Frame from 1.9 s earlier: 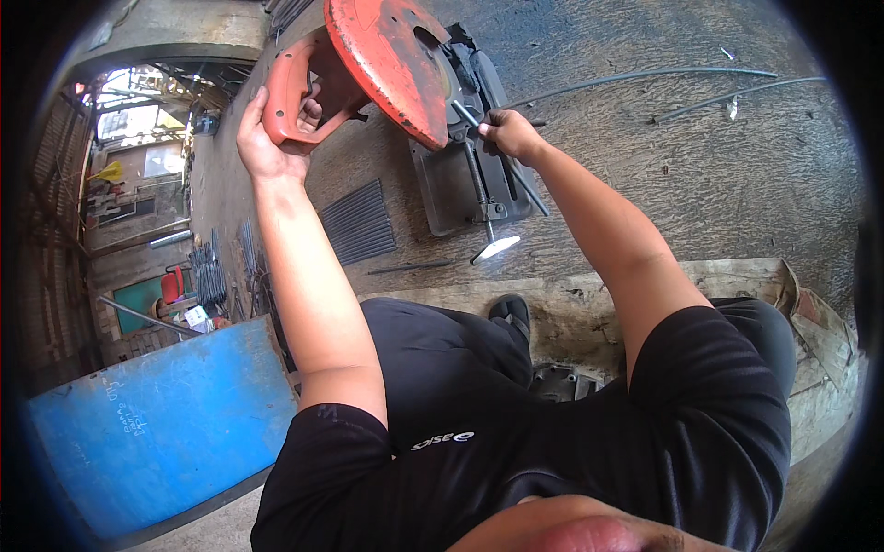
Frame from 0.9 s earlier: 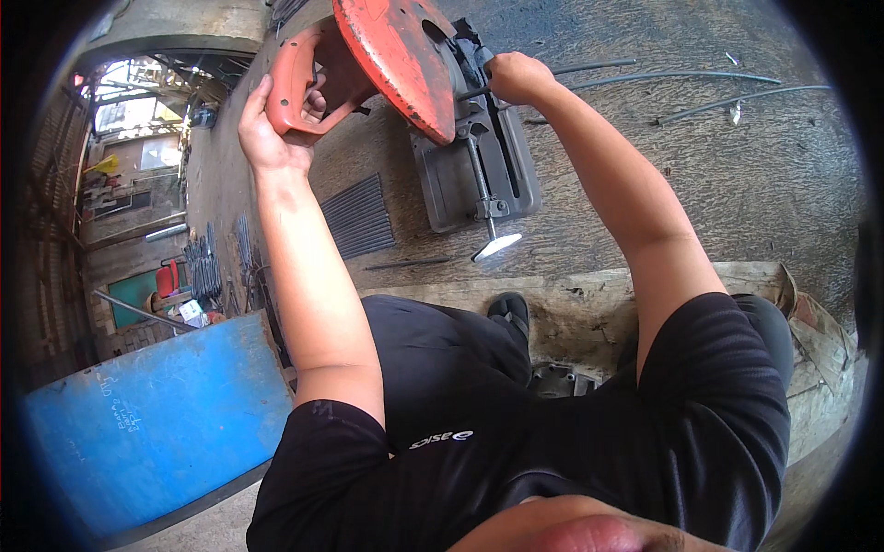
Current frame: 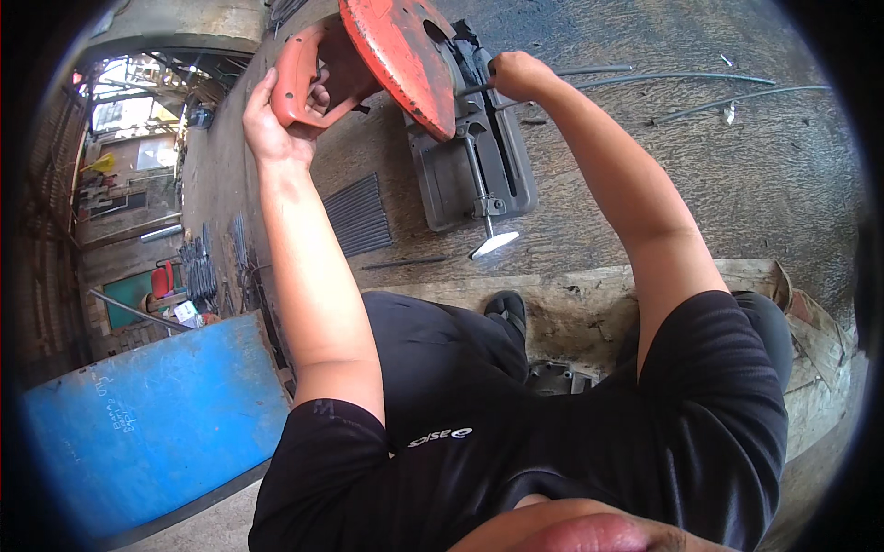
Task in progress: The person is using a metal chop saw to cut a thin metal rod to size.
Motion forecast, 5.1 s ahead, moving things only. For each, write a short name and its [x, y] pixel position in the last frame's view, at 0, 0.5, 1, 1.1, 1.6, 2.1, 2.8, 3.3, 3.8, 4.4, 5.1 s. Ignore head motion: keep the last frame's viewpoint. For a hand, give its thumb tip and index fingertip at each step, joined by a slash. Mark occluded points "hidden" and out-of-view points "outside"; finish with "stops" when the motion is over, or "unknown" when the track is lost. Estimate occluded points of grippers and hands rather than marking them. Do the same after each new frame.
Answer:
red chop saw: [401, 72] [377, 104] [294, 310] stops
short silver metal rod: [547, 73] [433, 84] [269, 361] [273, 380] [268, 376] [361, 260] [364, 274] [379, 253] [367, 29] [398, 90] [346, 187]
left hand: [269, 72]/[301, 60] [282, 99]/[316, 86] [177, 390]/[200, 360] [174, 415]/[196, 384] [118, 445]/[107, 393] [152, 285]/[149, 216] [161, 296]/[185, 200] [158, 317]/[186, 218] [180, 242]/[252, 134] [303, 171]/[307, 115] [234, 188]/[269, 156]
right hand: [497, 79]/[498, 78] [403, 43]/[398, 61] [273, 384]/[281, 349] [306, 403]/[307, 372] [292, 421]/[289, 402] [375, 313]/[375, 299] [369, 319]/[377, 314] [389, 300]/[384, 285] [301, 17]/[293, 34] [474, 51]/[450, 69] [388, 220]/[394, 194]

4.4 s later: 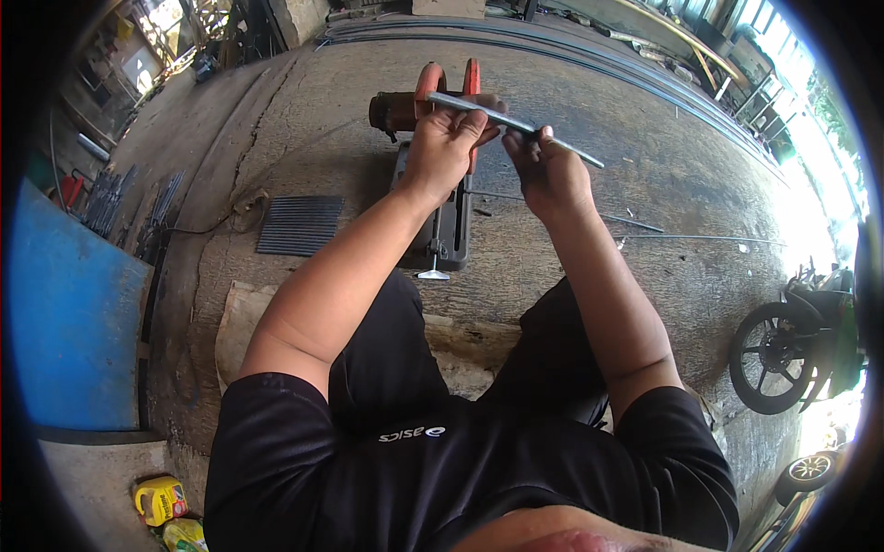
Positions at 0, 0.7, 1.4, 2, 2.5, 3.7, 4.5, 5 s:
short silver metal rod: [518, 126] [448, 149] [433, 166] [332, 171] [258, 220] [288, 258] stops
left hand: [493, 119]/[499, 106] [444, 95]/[449, 103] [354, 82]/[438, 80] [313, 135]/[317, 143] [247, 204]/[245, 215] [283, 256]/[284, 266] [283, 262]/[285, 277] [326, 274]/[319, 292]
right hand: [551, 131]/[535, 132] [453, 180]/[452, 174] [437, 199]/[450, 191] [342, 186]/[350, 176] [272, 230]/[277, 222] [309, 266]/[308, 264] [310, 276]/[321, 273] [351, 275]/[346, 284]

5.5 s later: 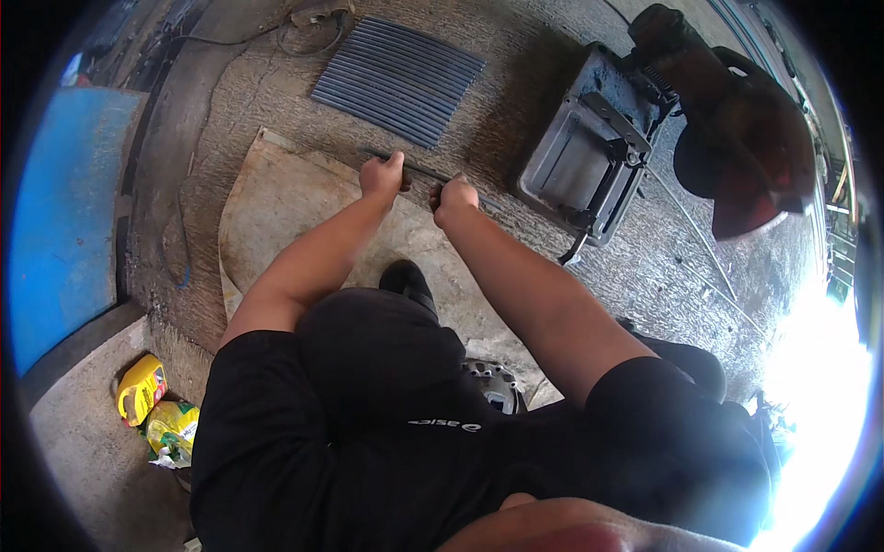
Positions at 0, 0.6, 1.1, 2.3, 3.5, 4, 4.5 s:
short dark metal rod: [425, 171] [537, 50] [507, 181] [568, 195] [562, 112] [569, 112] [567, 117]
left hand: [401, 149]/[401, 171] [504, 1]/[503, 29] [478, 191]/[484, 202] [547, 196]/[544, 199] [533, 100]/[522, 110] [548, 82]/[549, 98] [542, 86]/[542, 101]
right hand: [462, 175]/[446, 184] [589, 92]/[570, 79] [559, 177]/[548, 177] [601, 198]/[583, 194] [556, 147]/[562, 133] [559, 116]/[564, 106] [572, 128]/[566, 134]

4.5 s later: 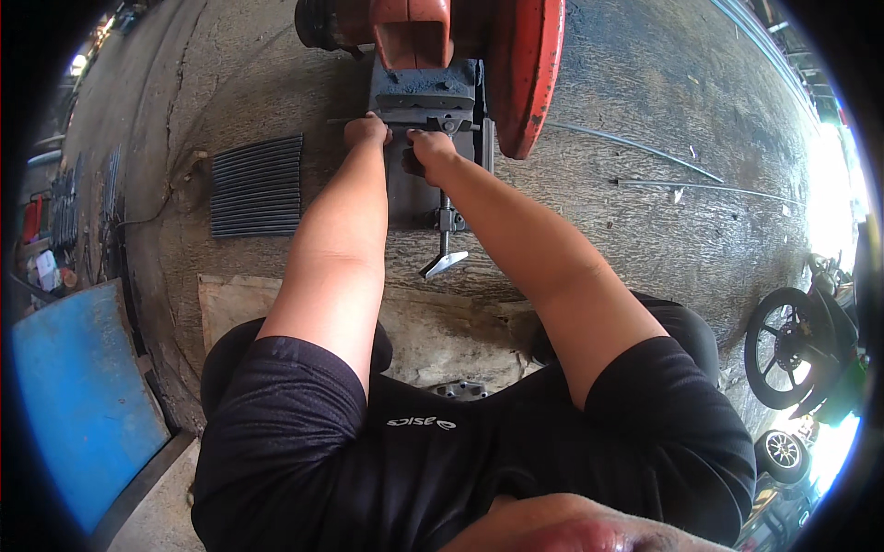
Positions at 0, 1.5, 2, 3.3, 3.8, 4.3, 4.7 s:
long thin metal rod: [622, 139] [622, 139] [622, 139] [600, 136] [591, 133] [578, 129] [560, 130]
left hand: [368, 113]/[377, 125] [417, 132]/[406, 144] [503, 143]/[486, 151] [516, 128]/[520, 138] [499, 126]/[502, 137] [496, 122]/[495, 135] [496, 119]/[495, 132]
right hand: [409, 132]/[409, 140] [413, 151]/[425, 137] [498, 144]/[494, 157] [543, 115]/[532, 116] [540, 116]/[534, 125] [531, 114]/[524, 127] [514, 117]/[508, 130]

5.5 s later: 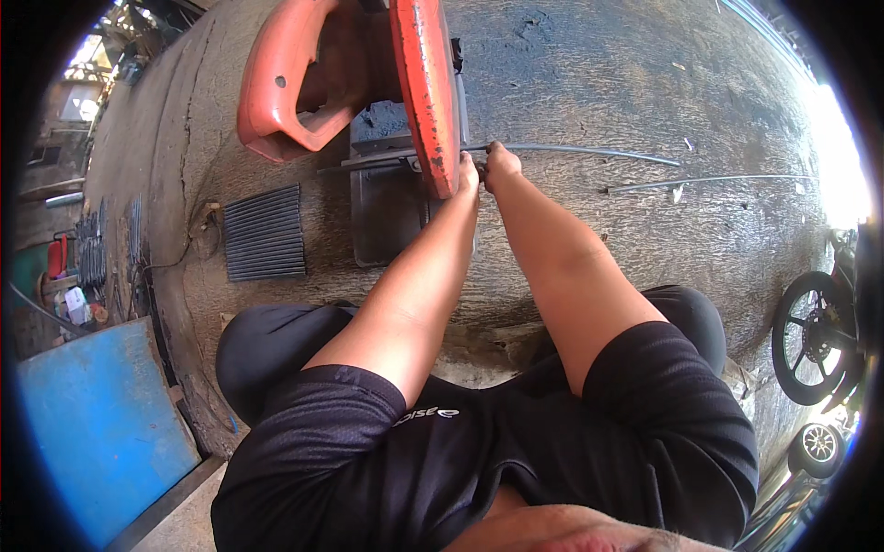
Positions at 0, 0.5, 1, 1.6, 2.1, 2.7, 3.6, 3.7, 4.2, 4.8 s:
long thin metal rod: [525, 146] [507, 150] [496, 152] [494, 147] [492, 144] [492, 144] [492, 144] [492, 144] [481, 145] [484, 149]
left hand: [463, 151]/[456, 172] [456, 150]/[463, 159] [456, 152]/[463, 161] [459, 159]/[461, 168] [468, 173]/[467, 188] [425, 197]/[433, 208] [396, 168]/[385, 144] [391, 167]/[388, 144] [388, 161]/[388, 146] [388, 158]/[388, 154]
right hand: [493, 145]/[489, 153] [496, 142]/[493, 151] [491, 142]/[489, 151] [489, 133]/[480, 141] [486, 157]/[480, 171] [443, 176]/[444, 186] [445, 167]/[448, 174] [446, 167]/[447, 177] [466, 153]/[469, 160] [458, 152]/[474, 162]

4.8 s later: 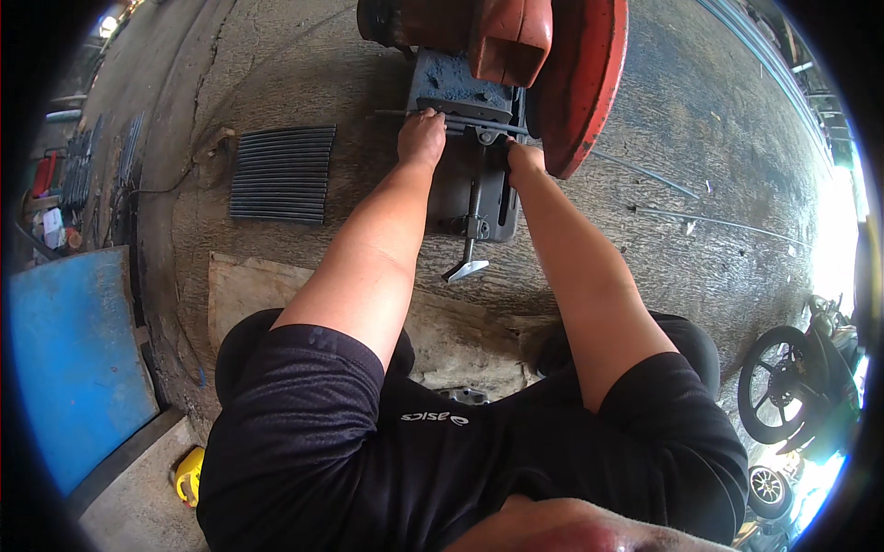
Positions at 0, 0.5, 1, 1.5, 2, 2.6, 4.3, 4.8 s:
left hand: [442, 123]/[441, 119] [445, 123]/[439, 124] [447, 124]/[441, 126] [446, 122]/[436, 123] [447, 123]/[436, 123] [447, 123]/[434, 122] [401, 109]/[391, 125] [399, 108]/[383, 120]
right hand: [506, 136]/[515, 150] [518, 136]/[524, 144] [540, 116]/[537, 122] [536, 135]/[531, 140] [538, 131]/[534, 135] [544, 129]/[541, 130] [546, 140]/[545, 136] [550, 132]/[547, 132]

